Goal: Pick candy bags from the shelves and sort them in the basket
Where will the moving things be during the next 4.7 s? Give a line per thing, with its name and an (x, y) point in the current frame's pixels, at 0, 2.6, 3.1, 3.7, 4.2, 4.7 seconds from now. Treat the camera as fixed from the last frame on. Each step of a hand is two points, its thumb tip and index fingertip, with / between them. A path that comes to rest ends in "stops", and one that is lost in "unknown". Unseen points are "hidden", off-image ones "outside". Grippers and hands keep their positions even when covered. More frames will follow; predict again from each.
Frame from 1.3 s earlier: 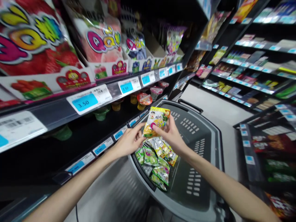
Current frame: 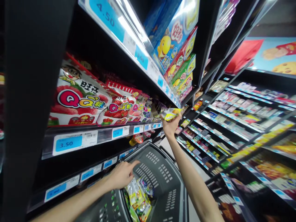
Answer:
green QQ candy bag: (130, 200) (130, 200) (108, 218) (100, 216) (125, 183) (132, 185)
left hand: (130, 174)/(140, 163) (131, 198)/(123, 202) (101, 201)/(94, 207) (79, 214)/(85, 214) (106, 215)/(120, 187) (118, 209)/(129, 174)
right hand: (162, 116)/(176, 110) (130, 216)/(127, 204) outside/(110, 210) outside (117, 205)/(111, 203) (126, 180)/(122, 177)

